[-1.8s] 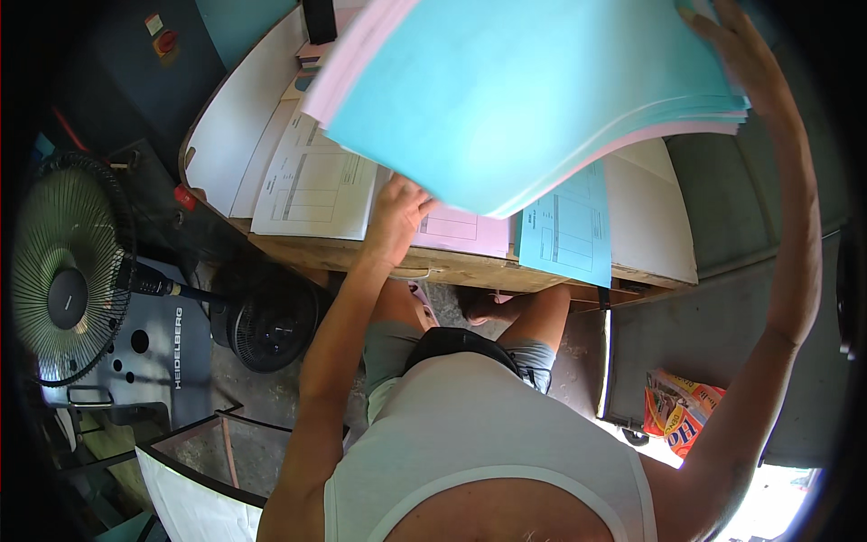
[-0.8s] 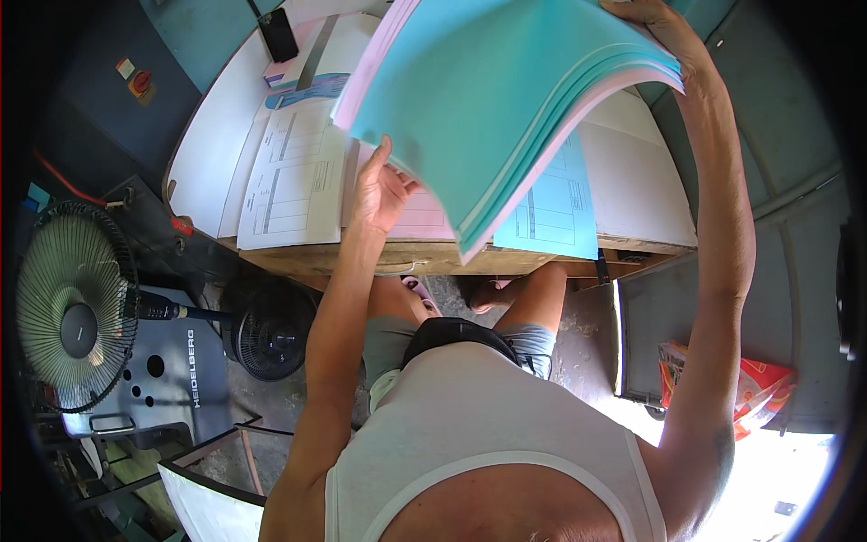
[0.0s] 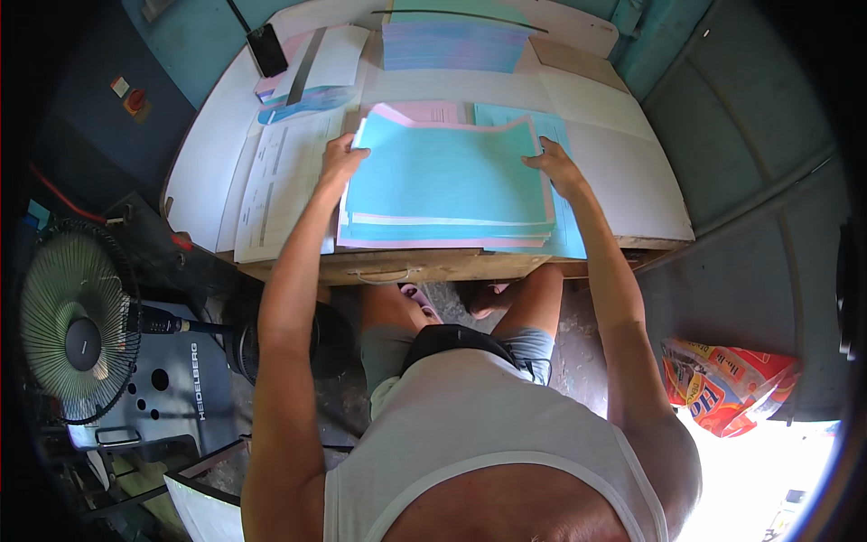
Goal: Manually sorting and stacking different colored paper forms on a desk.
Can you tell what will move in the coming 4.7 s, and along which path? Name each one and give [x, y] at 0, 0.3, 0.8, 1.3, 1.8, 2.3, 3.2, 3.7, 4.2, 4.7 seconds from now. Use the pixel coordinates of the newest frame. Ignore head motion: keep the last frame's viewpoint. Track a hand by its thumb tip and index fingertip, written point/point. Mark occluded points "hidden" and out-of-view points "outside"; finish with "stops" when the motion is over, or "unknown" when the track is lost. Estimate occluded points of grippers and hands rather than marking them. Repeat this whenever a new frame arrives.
bundle of blue, pink and white sheets: [447, 179] [449, 204] [451, 189] [459, 196] [458, 175] [469, 170] [465, 135] [455, 131] [469, 160] [473, 147]
left hand: [367, 151]/[369, 140] [425, 188]/[423, 154] [409, 156]/[399, 134] [405, 170]/[403, 167] [383, 139]/[376, 151] [380, 132]/[377, 135] [373, 134]/[352, 100] [385, 109]/[361, 104] [396, 129]/[389, 125] [381, 143]/[335, 92]
right hand: [525, 161]/[529, 140] [485, 191]/[483, 152] [496, 171]/[507, 140] [505, 182]/[513, 177] [542, 162]/[551, 162] [545, 134]/[541, 135] [559, 142]/[587, 117] [549, 133]/[553, 124] [541, 137]/[541, 135] [572, 159]/[601, 126]

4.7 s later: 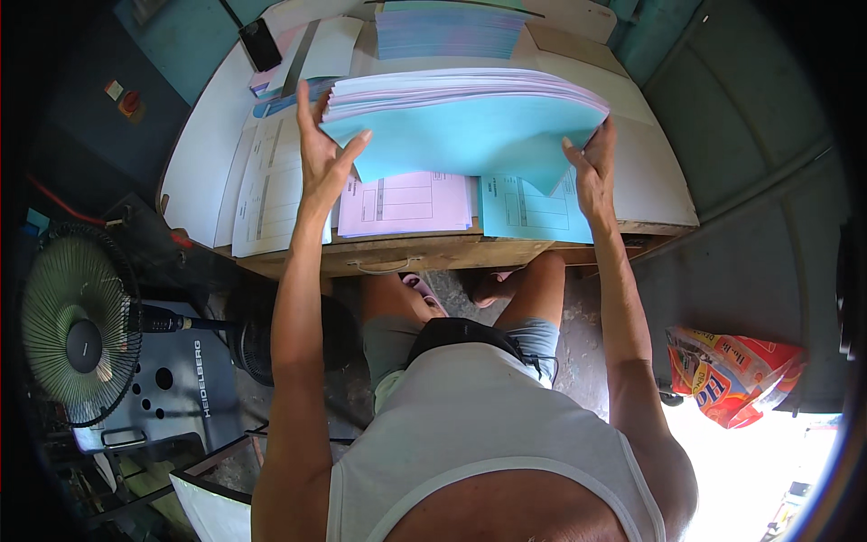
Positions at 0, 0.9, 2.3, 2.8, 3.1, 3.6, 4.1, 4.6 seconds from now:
bundle of blue, pink and white sheets: [463, 129] [464, 117] [449, 172] [428, 183] [455, 201] [430, 177] [429, 138] [457, 154]
left hand: [367, 129]/[316, 80] [378, 110]/[371, 97] [412, 175]/[407, 170] [382, 146]/[378, 141] [422, 139]/[410, 125] [405, 102]/[395, 101] [357, 70]/[353, 64] [406, 83]/[394, 70]
right hand: [569, 138]/[598, 103] [554, 131]/[566, 109] [487, 149]/[495, 140] [471, 146]/[471, 132] [489, 133]/[492, 132] [491, 96]/[492, 90] unknown

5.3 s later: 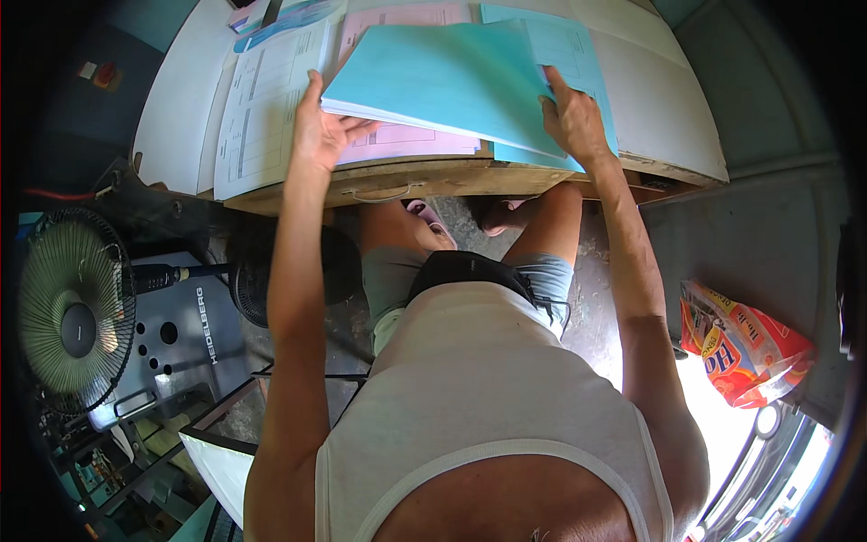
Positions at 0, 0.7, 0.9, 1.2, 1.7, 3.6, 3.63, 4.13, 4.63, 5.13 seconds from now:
bundle of blue, pink and white sheets: [447, 84] [448, 98] [457, 109] [461, 101] [457, 106] [473, 66] [475, 62] [481, 50] [454, 61] [484, 94]
left hand: [322, 69]/[352, 79] [357, 71]/[355, 51] [419, 73]/[419, 38] [415, 65]/[404, 41] [382, 55]/[367, 38] [373, 79]/[365, 66] [377, 78]/[369, 65] [374, 73]/[369, 72] [395, 79]/[408, 91] [424, 95]/[418, 77]
right hand: [549, 105]/[544, 75] [535, 73]/[528, 49] [521, 63]/[518, 29] [510, 61]/[525, 34] [539, 61]/[556, 46] [568, 102]/[574, 83] [568, 101]/[574, 84] [578, 81]/[588, 65] [505, 85]/[513, 70] [510, 57]/[518, 68]

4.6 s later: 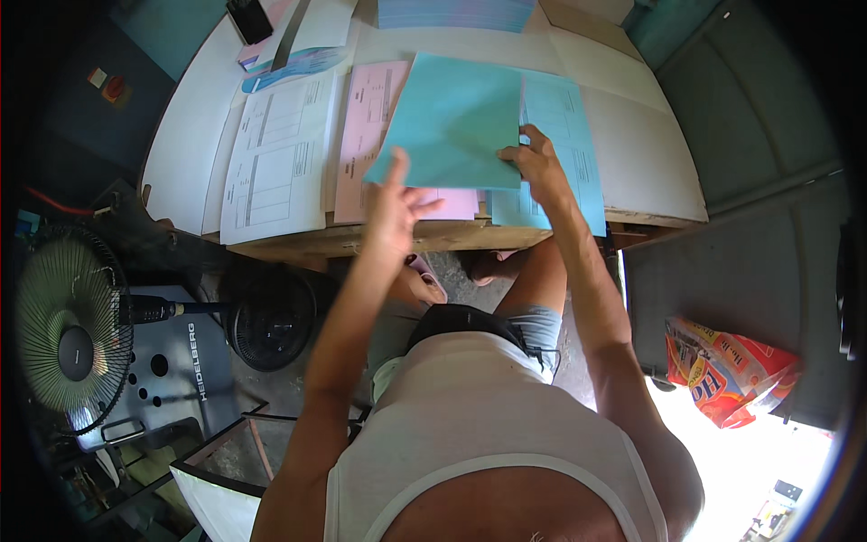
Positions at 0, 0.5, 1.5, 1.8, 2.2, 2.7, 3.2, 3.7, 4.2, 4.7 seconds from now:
bundle of blue, pink and white sheets: [454, 125] [480, 157] [461, 180] [468, 174] [462, 183] [471, 178] [475, 190] [513, 75] [499, 90] [509, 94]
left hand: [403, 146]/[411, 153] [425, 158]/[419, 139] [439, 123]/[435, 125] [428, 128]/[426, 126] [420, 140]/[417, 134] [427, 135]/[423, 130] [458, 134]/[448, 142] outside [440, 26]/[429, 5] [474, 1]/outside
right hand: [500, 150]/[507, 134] [504, 120]/[510, 130] [486, 135]/[496, 110] [486, 124]/[504, 106] [450, 120]/[463, 88] [467, 110]/[487, 81] [496, 135]/[503, 127] [652, 26]/[646, 6] [567, 65]/[585, 35] outside

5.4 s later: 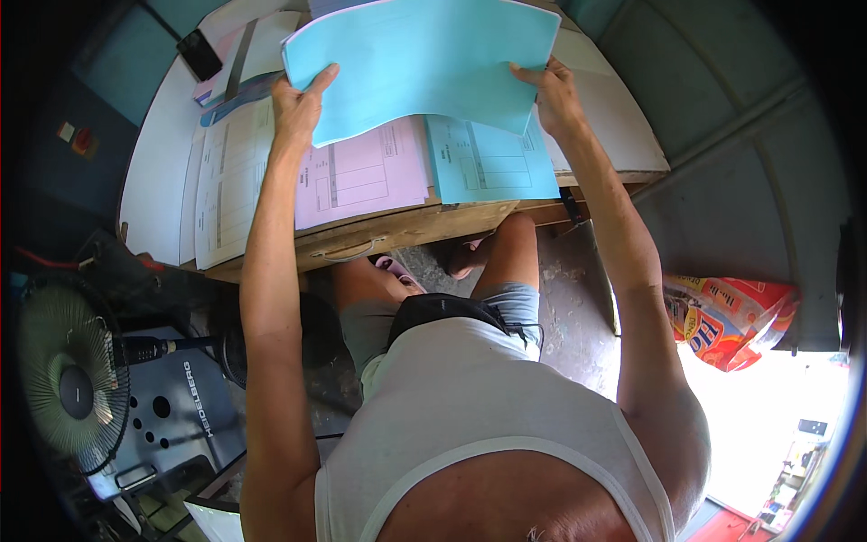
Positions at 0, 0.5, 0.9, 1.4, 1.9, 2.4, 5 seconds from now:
bundle of blue, pink and white sheets: [427, 68] [424, 76] [424, 85] outside outside outside outside
left hand: [334, 66]/[331, 66] [332, 89]/[323, 81] [339, 102]/[326, 92] outside outside [330, 6]/outside unknown
right hand: [512, 63]/[512, 51] [513, 84]/[520, 62] [503, 111]/[511, 89] outside outside outside [581, 128]/[594, 104]

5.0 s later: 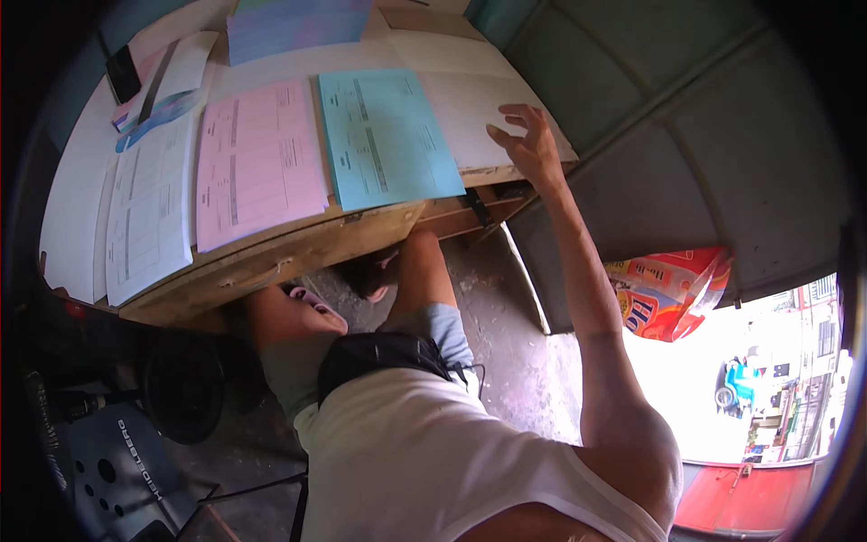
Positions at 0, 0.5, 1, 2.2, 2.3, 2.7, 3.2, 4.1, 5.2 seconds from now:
white printed form sheet: [149, 210] [149, 210] [149, 210] [149, 210] [149, 210] [149, 210] [152, 205] [222, 130] [377, 110]
right hand: [489, 130]/[502, 106] [421, 209]/[426, 164] [439, 217]/[457, 189] [421, 291]/[422, 291] [419, 275]/[420, 280] [413, 276]/[414, 289] [395, 271]/[393, 283] [254, 161]/[227, 160] [442, 147]/[422, 138]

